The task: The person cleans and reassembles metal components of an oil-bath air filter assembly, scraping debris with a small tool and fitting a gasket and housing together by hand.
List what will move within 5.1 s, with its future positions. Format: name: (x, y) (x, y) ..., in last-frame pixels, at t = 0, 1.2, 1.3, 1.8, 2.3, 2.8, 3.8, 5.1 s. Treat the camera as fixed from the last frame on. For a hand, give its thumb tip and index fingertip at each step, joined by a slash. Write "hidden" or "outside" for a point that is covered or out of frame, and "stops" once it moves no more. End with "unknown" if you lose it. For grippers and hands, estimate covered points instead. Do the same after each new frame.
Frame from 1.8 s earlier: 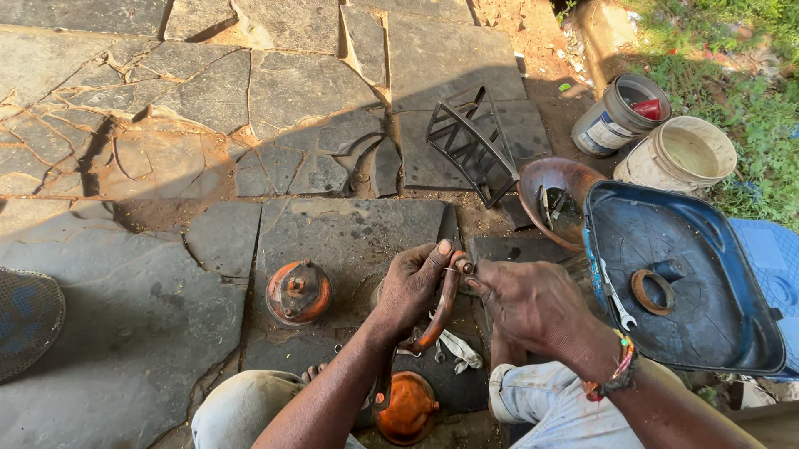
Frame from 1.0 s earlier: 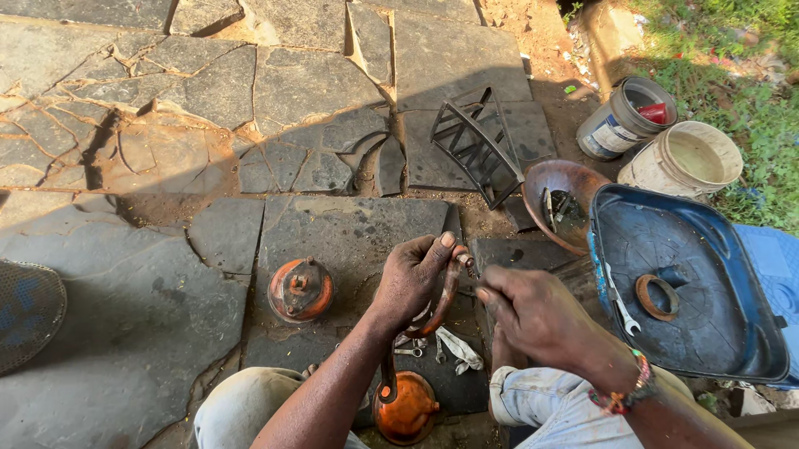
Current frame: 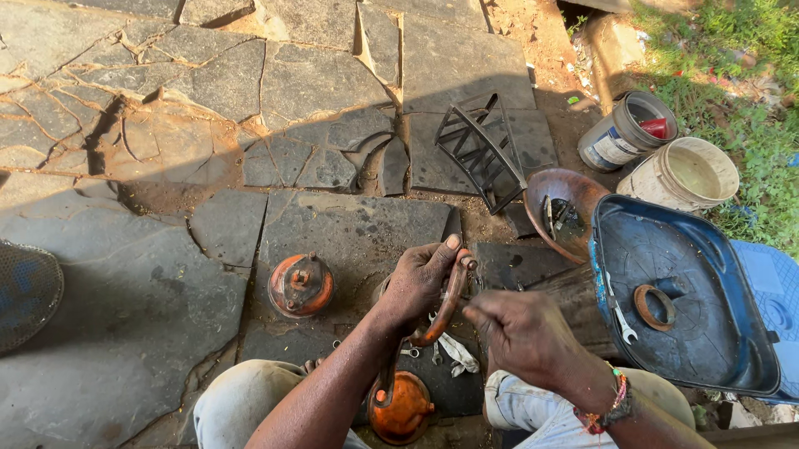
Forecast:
orange hinged ring clamp: (443, 312) (441, 311) (437, 309) (433, 302) (417, 307) (418, 309) (413, 301) (407, 303)
thin metal scraper blade: (459, 298) (451, 301) (448, 308) (434, 336) (446, 257) (443, 261) (437, 268) hidden
left hand: (454, 237)/(467, 265) (453, 238)/(460, 274) (447, 233)/(458, 271) (435, 228)/(456, 256) (420, 228)/(447, 250) (430, 236)/(454, 266) (415, 228)/(435, 251) (429, 241)/(438, 240)
right hand: (471, 302)/(488, 312) (470, 302)/(487, 308) (469, 299)/(482, 307) (458, 339)/(471, 340) (453, 278)/(454, 271) (454, 278)/(458, 283) (450, 301)/(451, 303) (439, 290)/(433, 289)

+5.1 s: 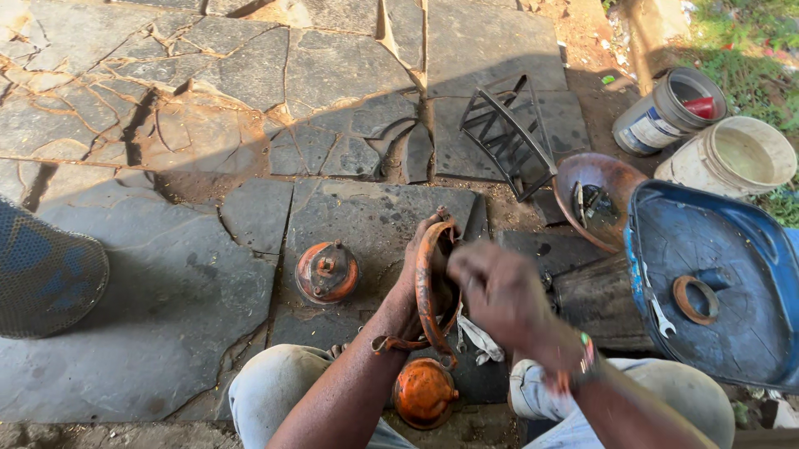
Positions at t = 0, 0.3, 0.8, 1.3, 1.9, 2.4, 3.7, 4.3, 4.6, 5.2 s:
orange hinged ring clamp: (424, 293) (416, 300) (420, 294) (431, 281) (501, 251) (493, 230) (500, 253) (494, 247) (497, 255) (503, 272)
left hand: (446, 231)/(456, 230) (429, 223)/(454, 233) (439, 231)/(448, 223) (418, 204)/(446, 227) (455, 221)/(443, 191) (482, 231)/(489, 241) (506, 264)/(517, 245) (505, 272)/(504, 240) (512, 280)/(513, 251) (515, 300)/(521, 278)
right hand: (456, 280)/(450, 279) (451, 290)/(443, 289) (442, 317)/(439, 308) (448, 306)/(449, 304) (510, 231)/(503, 238) (521, 242)/(520, 240) (549, 245)/(537, 250) (550, 247)/(551, 244) (526, 244)/(530, 243) (512, 228)/(524, 225)

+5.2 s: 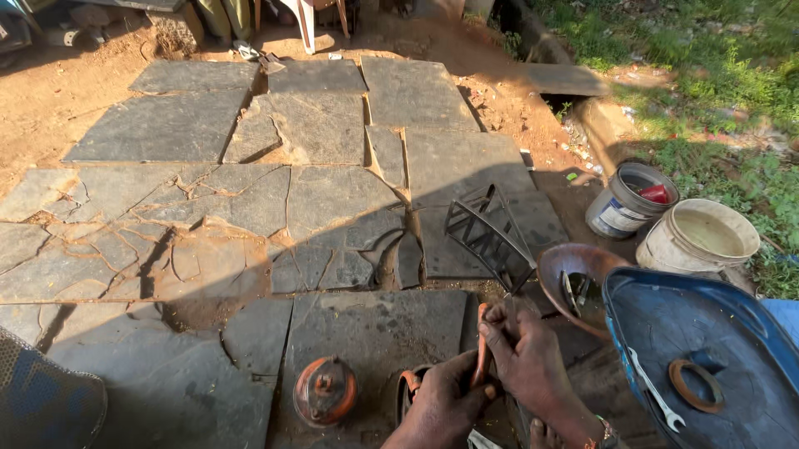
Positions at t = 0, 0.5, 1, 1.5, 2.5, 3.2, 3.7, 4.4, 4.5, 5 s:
orange hinged ring clamp: (481, 355) (509, 344) (481, 322) (483, 325) (423, 375) (404, 341) (409, 383) (419, 406) (413, 376) (443, 356)
thin metal scraper blade: hidden hidden hidden hidden hidden hidden (414, 383) (423, 370) (424, 367) (433, 355)
left hand: (496, 384)/(501, 360) (500, 399)/(489, 387) (480, 364)/(465, 361) (479, 357)/(458, 360) (420, 317)/(425, 345) (386, 304)/(381, 299) (391, 373)/(388, 382) (391, 396)/(379, 405) (390, 387)/(379, 396) (417, 353)/(425, 358)
right hand: (481, 311)/(493, 307) (517, 298)/(529, 292) (526, 349)/(519, 340) (523, 336)/(527, 328) (513, 333)/(517, 336) (462, 352)/(460, 343) (441, 397)/(426, 393) (448, 396)/(440, 401) (456, 404)/(444, 392) (452, 357)/(449, 352)

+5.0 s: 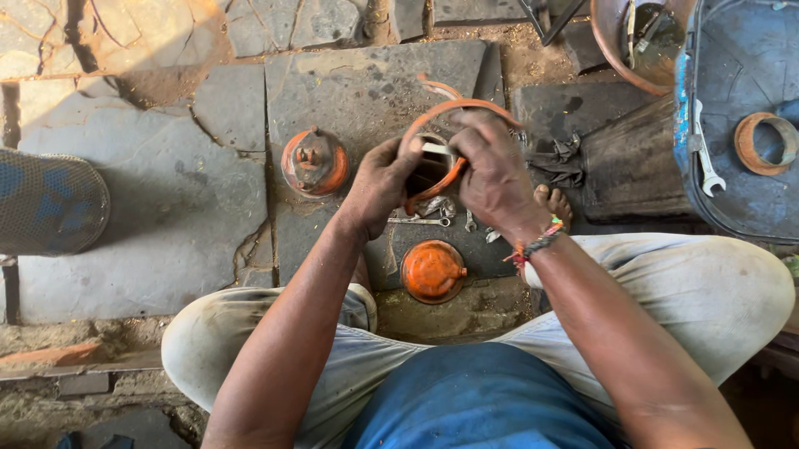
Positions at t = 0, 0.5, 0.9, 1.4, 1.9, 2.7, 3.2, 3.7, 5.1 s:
orange hinged ring clamp: (449, 150) (505, 153) (503, 150) (356, 149) (276, 114) (272, 131) (275, 136) (286, 148) (310, 143)
thin metal scraper blade: (436, 148) (497, 140) (570, 129) (546, 117) (451, 247) hidden hidden (429, 230) (424, 256)
orange domed cap: (433, 271) (433, 271) (433, 271) (433, 271) (433, 271) (422, 276) (414, 266) (394, 230) (385, 206)
left hand: (415, 147)/(428, 152) (487, 192)/(489, 152) (516, 213)/(485, 134) (358, 108)/(402, 105) (247, 55)/(269, 59) (244, 91)/(265, 95) (258, 94)/(276, 110) (275, 102)/(290, 110) (298, 105)/(312, 115)
right hand: (460, 151)/(457, 146) (492, 169)/(500, 138) (538, 147)/(519, 142) (495, 139)/(491, 137) (459, 258)/(465, 254) (457, 294)/(462, 295) (441, 300)/(454, 294) (425, 249)/(435, 252) (426, 266)/(431, 265)

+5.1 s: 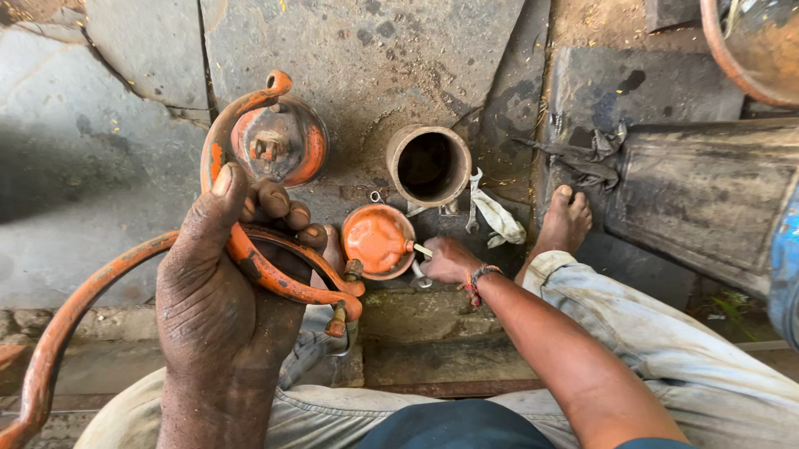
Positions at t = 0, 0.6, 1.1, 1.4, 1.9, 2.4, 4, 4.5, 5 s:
orange hinged ring clamp: (247, 256) (249, 255) (254, 246) (257, 256) (229, 247) (146, 271) hidden hidden hidden
long ring spanner: (417, 271) (417, 271) (417, 271) (426, 249) (413, 260) (454, 250) (645, 402) stops
small open-ended spanner: (473, 201) (476, 198) (490, 181) (469, 208) (432, 257) (477, 250) (660, 436) (666, 403) hidden
left hand: (218, 181)/(248, 198) (219, 182)/(254, 193) (228, 177)/(254, 192) (233, 189)/(268, 211) (193, 161)/(228, 163) (34, 166)/(109, 191) unknown
right hand: (424, 264)/(430, 260) (472, 198)/(486, 182) (488, 187)/(493, 186) (422, 267)/(438, 252) (430, 268)/(443, 262) (475, 231)/(488, 232) (641, 408)/(642, 408) (638, 397)/(649, 391) (712, 374)/(719, 370)

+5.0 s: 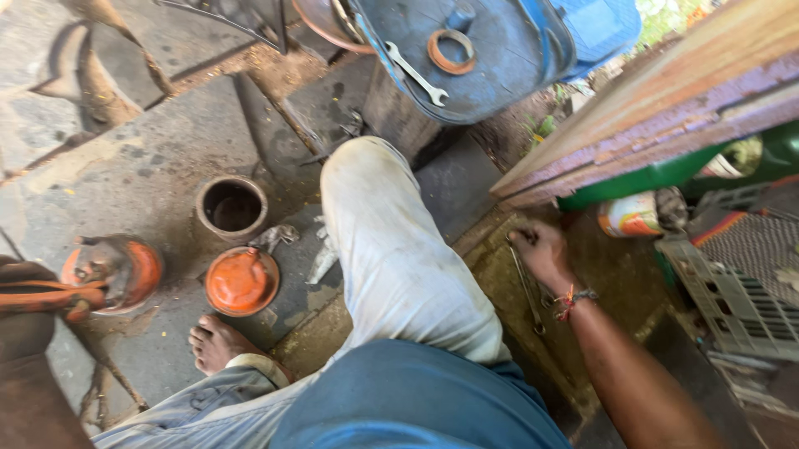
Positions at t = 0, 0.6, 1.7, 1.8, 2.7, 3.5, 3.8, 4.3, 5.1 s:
orange hinged ring clamp: hidden (90, 290) (59, 278) (52, 274) (83, 199) (114, 220) (116, 222) (115, 221) (117, 230)
large open-ended spanner: (416, 74) (431, 97) hidden hidden hidden hidden hidden hidden hidden
right hand: (514, 233)/(517, 228) (453, 120)/(455, 93) (521, 165)/(527, 156) (443, 138)/(439, 121) (151, 155)/(144, 149) (176, 164)/(164, 161) (182, 163)/(170, 159) (187, 163)/(174, 158) (189, 175)/(168, 158)

